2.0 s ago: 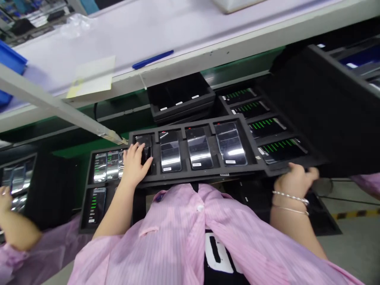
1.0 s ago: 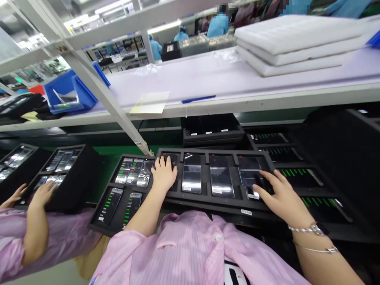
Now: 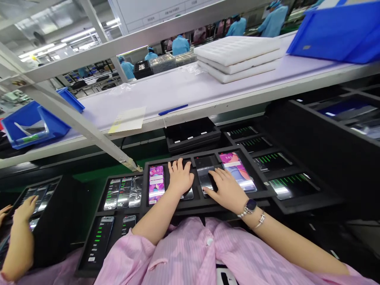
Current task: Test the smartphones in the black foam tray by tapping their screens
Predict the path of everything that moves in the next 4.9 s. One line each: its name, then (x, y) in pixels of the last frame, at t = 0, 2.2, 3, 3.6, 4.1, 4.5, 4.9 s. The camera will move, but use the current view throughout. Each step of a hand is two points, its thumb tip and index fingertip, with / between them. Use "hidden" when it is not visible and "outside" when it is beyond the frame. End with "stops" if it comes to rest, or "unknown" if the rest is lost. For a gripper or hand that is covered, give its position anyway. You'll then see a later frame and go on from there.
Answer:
left hand: (190, 172)/(190, 161) (143, 205)/(141, 197) (161, 185)/(153, 174) (159, 182)/(148, 170) (192, 212)/(185, 194) (161, 204)/(158, 196) (159, 183)/(148, 169)
right hand: (204, 186)/(209, 172) (275, 200)/(270, 181) (219, 188)/(222, 169) (215, 199)/(218, 183) (216, 198)/(217, 186) stops

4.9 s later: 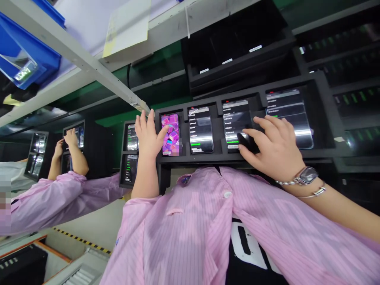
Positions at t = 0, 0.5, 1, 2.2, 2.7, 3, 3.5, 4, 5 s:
blue pen cap: outside outside outside outside outside outside outside outside (216, 96)
left hand: (170, 129)/(156, 113) (203, 146)/(190, 128) (200, 140)/(188, 122) (179, 143)/(160, 126) unknown
right hand: (240, 146)/(242, 133) (243, 143)/(244, 127) (231, 143)/(236, 122) (275, 135)/(290, 114) (274, 141)/(284, 120) (261, 151)/(255, 136) (217, 159)/(207, 147) (252, 93)/(252, 63) (267, 27)/(257, 27)

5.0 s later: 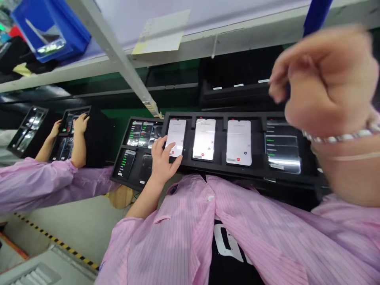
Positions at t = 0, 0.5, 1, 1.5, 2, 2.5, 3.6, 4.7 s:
blue pen: (317, 16) (270, 193) (282, 164) (283, 166) (225, 158) (202, 156) (231, 160) outside
blue pen cap: (240, 105) (259, 179) (175, 146) (173, 148) (172, 149) (161, 157) (192, 164) hidden
left hand: (180, 156)/(176, 143) (241, 198)/(219, 185) (175, 147)/(171, 147) (178, 149)/(171, 148) (179, 151)/(174, 149) (170, 155)/(168, 154) (196, 168)/(197, 162) (251, 10)/(246, 13)
right hand: (284, 64)/(276, 62) (247, 186)/(238, 192) (250, 155)/(265, 164) (253, 156)/(267, 164) (213, 154)/(222, 158) (190, 154)/(199, 155) (202, 160)/(218, 165) (283, 133)/(264, 118)

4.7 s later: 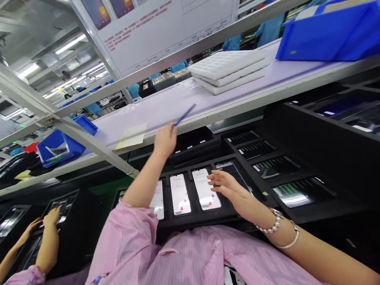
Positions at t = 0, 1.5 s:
blue pen: (184, 116) (171, 127)
left hand: (176, 128)/(176, 126) (162, 186)/(158, 182)
right hand: (217, 183)/(210, 172) (244, 183)/(240, 172)

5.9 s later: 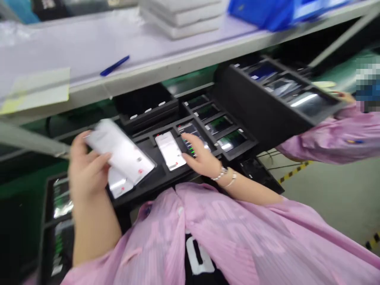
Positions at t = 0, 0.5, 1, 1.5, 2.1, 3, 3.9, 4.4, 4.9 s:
smartphone with white label: (121, 152) (148, 166) stops
left hand: (121, 147)/(101, 125) (146, 168)/(139, 154) (154, 191)/(143, 177) (140, 196)/(132, 186) (163, 193)/(157, 181) (147, 198)/(141, 188) (127, 208)/(119, 198) (142, 196)/(129, 182) (153, 170)/(140, 154)
right hand: (182, 158)/(180, 137) (188, 170)/(181, 162) (187, 172)/(185, 162) (186, 171)/(184, 160) (188, 178)/(180, 170) (187, 178)/(180, 171) (179, 185)/(177, 161) (179, 186)/(177, 171) (175, 159)/(175, 143)

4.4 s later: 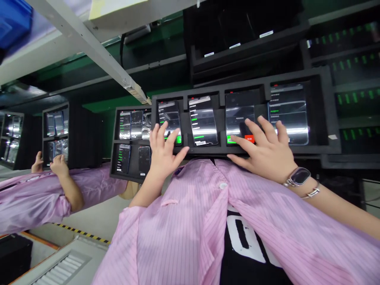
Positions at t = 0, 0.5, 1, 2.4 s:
left hand: (186, 148)/(178, 129) (204, 126)/(196, 102) (202, 177)/(197, 146) (204, 140)/(195, 123)
right hand: (228, 155)/(233, 138) (241, 123)/(251, 99) (273, 161)/(266, 138) (228, 148)/(232, 128)

